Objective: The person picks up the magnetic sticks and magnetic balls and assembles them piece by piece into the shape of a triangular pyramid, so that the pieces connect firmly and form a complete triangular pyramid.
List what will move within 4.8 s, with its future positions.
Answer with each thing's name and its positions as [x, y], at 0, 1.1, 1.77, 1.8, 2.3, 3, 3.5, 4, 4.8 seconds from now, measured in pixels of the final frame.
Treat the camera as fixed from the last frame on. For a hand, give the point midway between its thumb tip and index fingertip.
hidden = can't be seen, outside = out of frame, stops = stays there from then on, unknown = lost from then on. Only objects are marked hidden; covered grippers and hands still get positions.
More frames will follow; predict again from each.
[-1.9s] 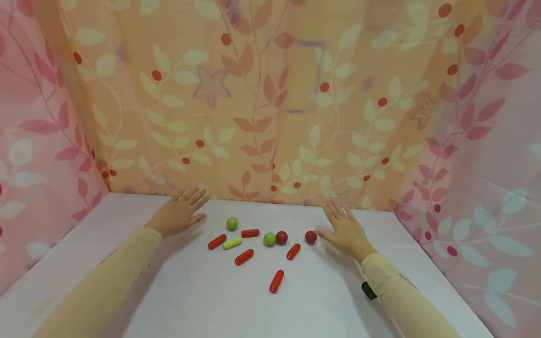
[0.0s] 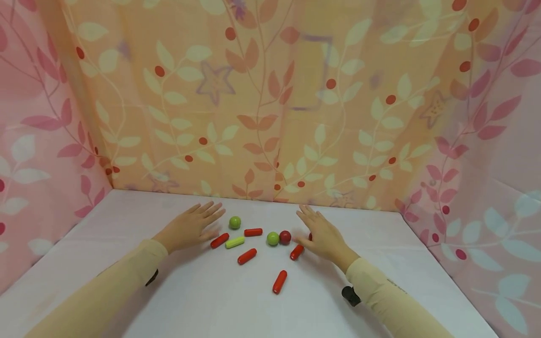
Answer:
left hand: [218, 224] [228, 234] [245, 247] [245, 248] [250, 250] [247, 253] [246, 257] [246, 261] [246, 256]
right hand: [295, 226] [288, 232] [286, 233] [286, 233] [285, 231] [289, 230] [287, 230] [284, 236] [279, 231]

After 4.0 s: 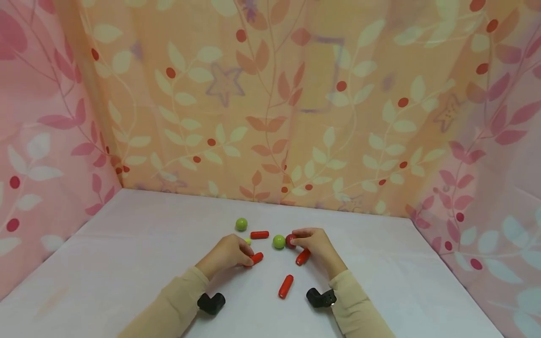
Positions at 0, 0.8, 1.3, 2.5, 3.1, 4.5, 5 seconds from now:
red magnetic stick: [255, 258] [256, 254] [258, 251] [263, 247] [262, 243] [268, 238] [269, 239]
red magnetic ball: [291, 241] [287, 236] [277, 241] [275, 241] [278, 242] [284, 238] [285, 238]
left hand: [252, 264] [252, 259] [255, 256] [256, 252] [248, 235] [241, 221] [242, 223]
right hand: [291, 239] [287, 234] [276, 238] [273, 239] [277, 240] [285, 236] [284, 236]

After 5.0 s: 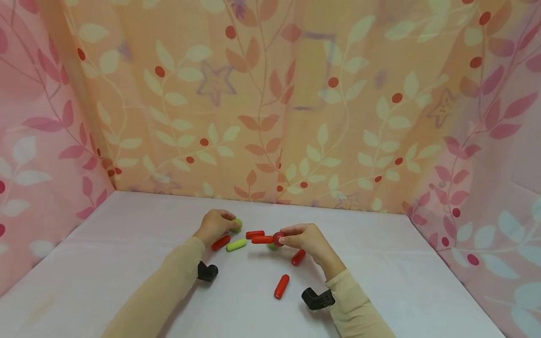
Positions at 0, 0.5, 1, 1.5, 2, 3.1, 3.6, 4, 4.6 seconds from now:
red magnetic ball: [279, 238] [279, 239] [280, 239] [278, 240] [278, 240] [279, 242] [278, 252] stops
green magnetic ball: [236, 224] [236, 229] [240, 238] [240, 240] [242, 242] [244, 237] [244, 241] stops
left hand: [236, 224] [235, 229] [238, 238] [240, 241] [241, 243] [244, 237] [247, 239] stops
right hand: [279, 236] [279, 237] [280, 237] [278, 238] [278, 239] [277, 241] [275, 251] stops

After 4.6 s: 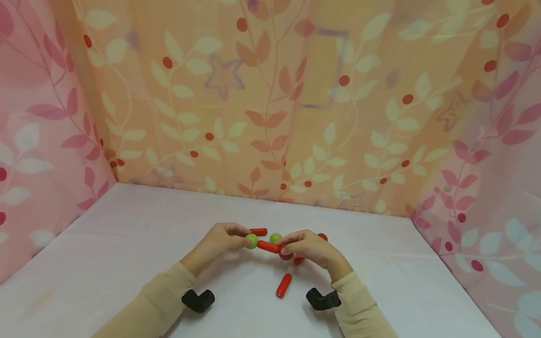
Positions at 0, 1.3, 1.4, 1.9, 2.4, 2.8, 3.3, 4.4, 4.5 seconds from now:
green magnetic ball: [251, 240] [255, 245] [256, 243] [261, 236] stops
lime green magnetic stick: [239, 243] [239, 243] [239, 243] [239, 243] [239, 243] [241, 243] [244, 244] [251, 245] [251, 245]
left hand: [251, 240] [255, 243] [251, 240] [239, 233] [239, 240] [239, 246] [240, 247] [247, 251] [247, 251]

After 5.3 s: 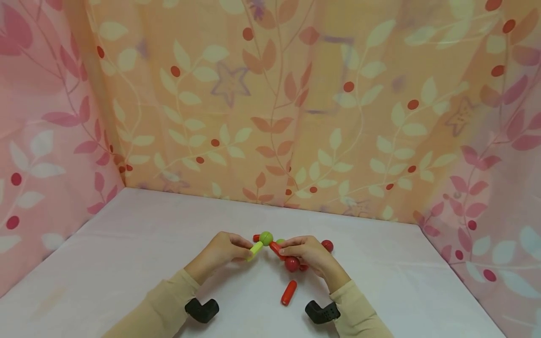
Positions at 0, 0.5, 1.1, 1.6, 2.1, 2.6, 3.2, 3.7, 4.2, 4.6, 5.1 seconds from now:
red magnetic stick: [277, 251] [276, 252] [276, 255] [277, 259] [277, 258] [281, 251] [290, 246] [306, 236] stops
red magnetic ball: [292, 264] [288, 268] [287, 272] [285, 277] [285, 277] [287, 269] [294, 264] [309, 254] stops
green magnetic ball: [266, 238] [267, 238] [269, 239] [270, 241] [271, 240] [277, 233] [287, 227] [304, 220] stops
lime green magnetic stick: [254, 250] [255, 250] [257, 249] [259, 251] [259, 249] [263, 241] [272, 234] [289, 224] [294, 224] stops
left hand: [251, 254] [252, 254] [253, 254] [254, 256] [254, 253] [245, 237] [249, 235] [268, 236] [278, 241] [283, 244] [282, 247]
right hand: [278, 250] [276, 252] [276, 252] [276, 250] [276, 248] [283, 241] [291, 236] [308, 228] [314, 229] stops

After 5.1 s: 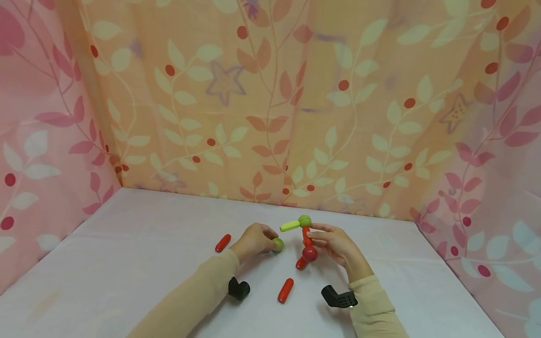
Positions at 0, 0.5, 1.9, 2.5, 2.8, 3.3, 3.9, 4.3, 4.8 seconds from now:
red magnetic stick: [307, 237] [301, 240] [288, 248] [286, 250] [285, 248] [283, 251] [276, 261] stops
red magnetic ball: [309, 253] [305, 256] [292, 265] [291, 267] [290, 267] [286, 269] [273, 281] [272, 281] [268, 282]
green magnetic ball: [304, 221] [299, 224] [284, 231] [281, 234] [282, 232] [281, 233] [279, 242] [279, 244] [280, 247]
lime green magnetic stick: [290, 225] [284, 229] [269, 238] [268, 241] [269, 240] [266, 242] [262, 246] stops
green magnetic ball: [277, 245] [264, 247] [251, 248] [252, 249] [254, 249] [251, 248] stops
left hand: [279, 245] [265, 249] [251, 248] [252, 251] [254, 250] [251, 249] [245, 251] stops
right hand: [309, 229] [302, 233] [288, 239] [286, 241] [286, 240] [285, 242] [278, 250] stops

